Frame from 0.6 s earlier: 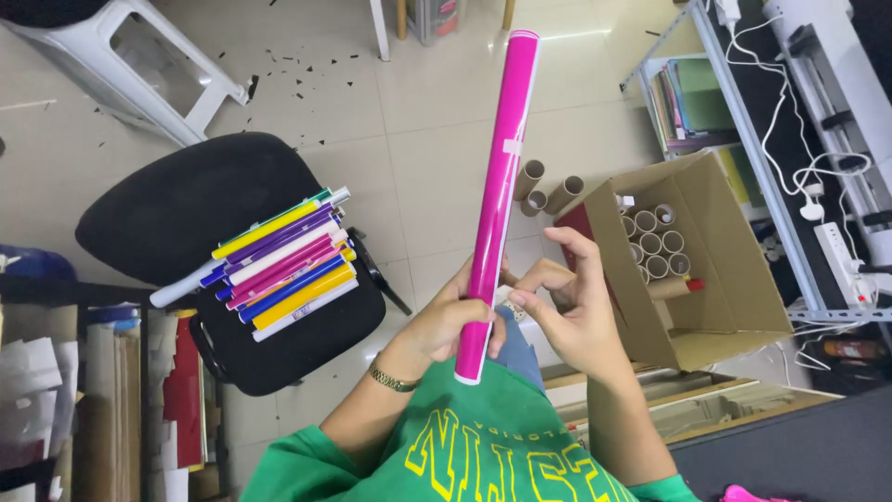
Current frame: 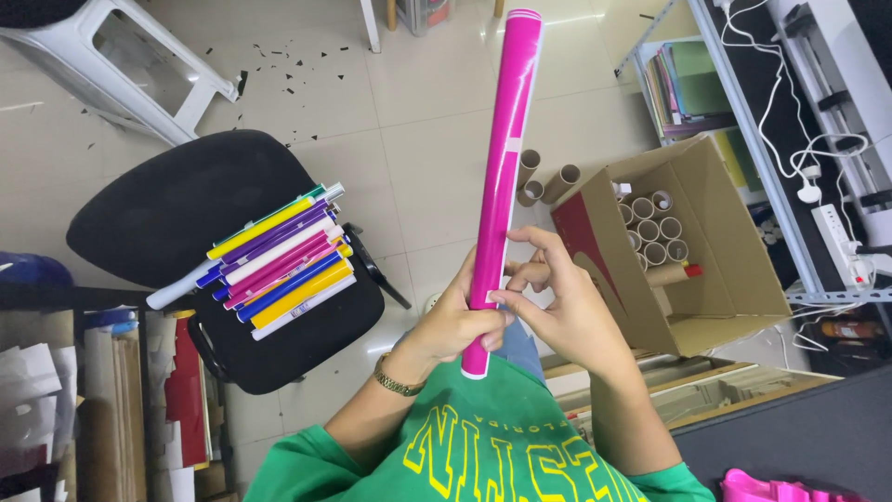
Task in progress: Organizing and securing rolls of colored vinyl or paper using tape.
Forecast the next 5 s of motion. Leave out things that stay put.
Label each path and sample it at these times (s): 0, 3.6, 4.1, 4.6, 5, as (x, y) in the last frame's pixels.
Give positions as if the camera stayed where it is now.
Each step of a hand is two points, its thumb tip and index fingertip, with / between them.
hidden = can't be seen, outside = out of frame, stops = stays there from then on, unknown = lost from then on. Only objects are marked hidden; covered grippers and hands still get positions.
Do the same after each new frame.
orange vinyl roll: hidden outside outside outside (789, 248)
right hand: (493, 299)/(506, 233) outside outside outside (701, 303)/(740, 293)

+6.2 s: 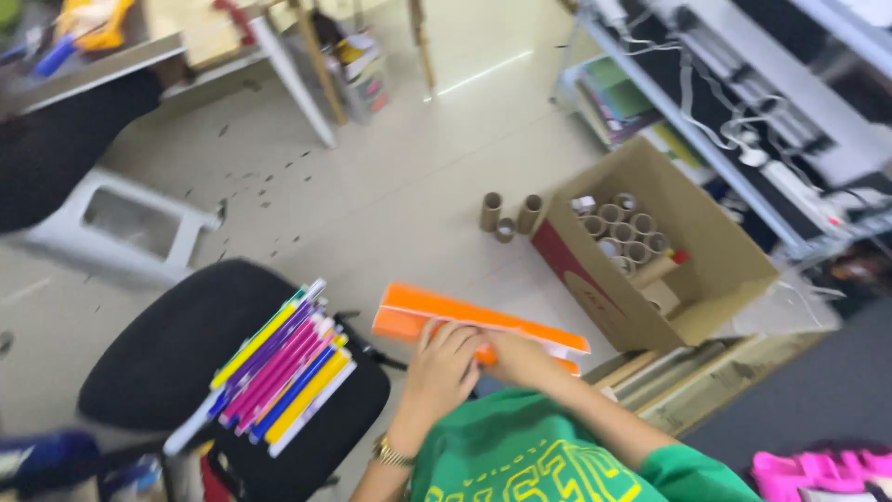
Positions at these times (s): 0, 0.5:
orange vinyl roll: (481, 329) (473, 390)
left hand: (472, 363)/(482, 342) (461, 428)/(453, 404)
right hand: (476, 366)/(469, 329) (480, 424)/(480, 407)

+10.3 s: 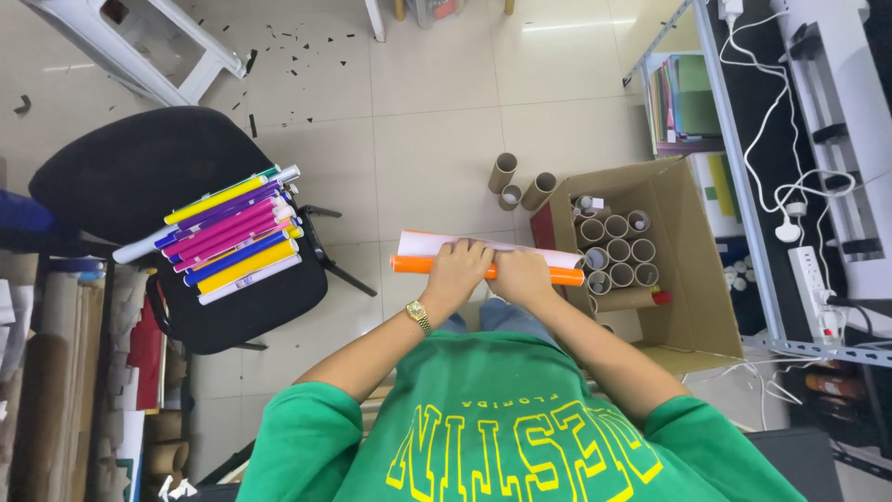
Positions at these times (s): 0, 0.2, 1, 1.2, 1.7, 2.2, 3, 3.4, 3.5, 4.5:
orange vinyl roll: (488, 261) (482, 266) (475, 261) (475, 258) (483, 255) (482, 251) (491, 268) (482, 264) (486, 268) (478, 314)
left hand: (475, 262)/(478, 265) (467, 271)/(466, 274) (458, 261)/(461, 257) (459, 253)/(459, 255) (461, 250)/(462, 248) (458, 260)/(454, 264) (477, 277)/(474, 269) (486, 290)/(481, 290) (495, 283)/(488, 286) (503, 326)/(499, 326)
right hand: (492, 278)/(498, 270) (486, 280)/(487, 262) (488, 262)/(486, 253) (486, 258)/(486, 247) (490, 260)/(491, 248) (490, 253)/(490, 245) (500, 274)/(499, 265) (495, 253)/(497, 252) (498, 259)/(499, 255) (578, 378)/(602, 369)

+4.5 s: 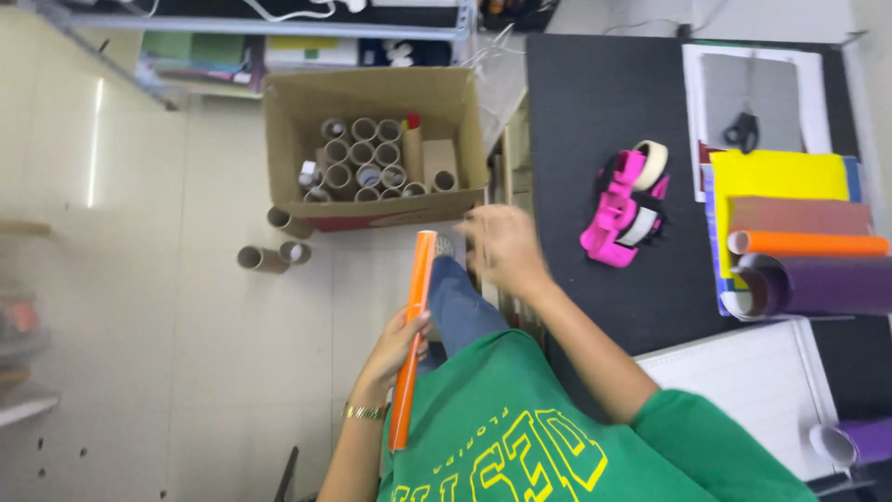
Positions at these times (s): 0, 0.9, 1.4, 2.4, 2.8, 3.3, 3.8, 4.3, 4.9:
orange vinyl roll: (413, 339) (358, 338) (365, 330) (301, 353) (317, 360) (327, 361) (333, 349) (324, 367) (346, 377)
small piece of tape: hidden (486, 251) (411, 326) (401, 411) (326, 386) (324, 379) (329, 373) (339, 341) (355, 347)
left hand: (426, 314)/(427, 316) (371, 319)/(370, 315) (408, 325)/(380, 317) (346, 330)/(314, 338) (353, 343)/(336, 360) (354, 348)/(336, 361) (365, 348)/(342, 356) (369, 369)/(334, 367) (402, 396)/(359, 373)
right hand: (481, 251)/(473, 231) (492, 251)/(495, 248) (413, 327)/(414, 298) (416, 414)/(417, 403) (332, 376)/(340, 363) (318, 381)/(337, 364) (323, 367)/(342, 351) (336, 326)/(341, 317) (345, 342)/(330, 332)

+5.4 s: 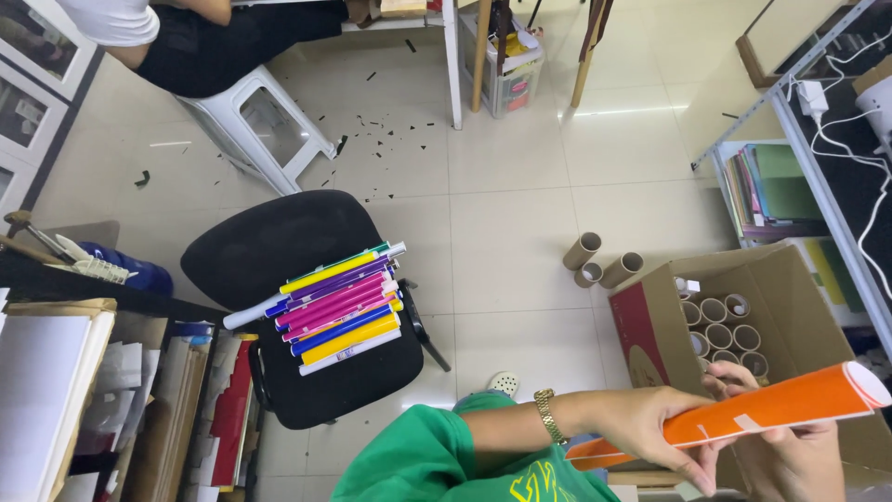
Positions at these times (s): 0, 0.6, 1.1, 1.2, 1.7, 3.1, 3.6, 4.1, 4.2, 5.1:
orange vinyl roll: (725, 420) (719, 416) (703, 373) (692, 360) (680, 353) (673, 305) (611, 271) (654, 274) (663, 271) (730, 294)
small piece of tape: (746, 423) (744, 419) (728, 367) (715, 349) (700, 344) (688, 246) (628, 209) (678, 211) (694, 210) (784, 248)
small piece of tape: hidden (689, 482) (697, 435) (696, 422) (689, 412) (715, 365) (662, 385) (677, 381) stops
left hand: (704, 493)/(715, 463) (706, 482)/(713, 449) (716, 433)/(724, 380) (713, 412)/(714, 364) (708, 395)/(687, 362) (665, 367)/(675, 362) (612, 330)/(611, 327) (636, 356)/(649, 315) (639, 359)/(647, 310) (661, 404)/(671, 325)
right hand: (764, 429)/(746, 411) (740, 416)/(747, 391) (714, 434)/(731, 377) (697, 422)/(710, 388) (698, 410)/(700, 401) (657, 403)/(708, 373) (663, 394)/(664, 391) (681, 380)/(684, 378) (677, 378)/(681, 374) (673, 381)/(678, 382)

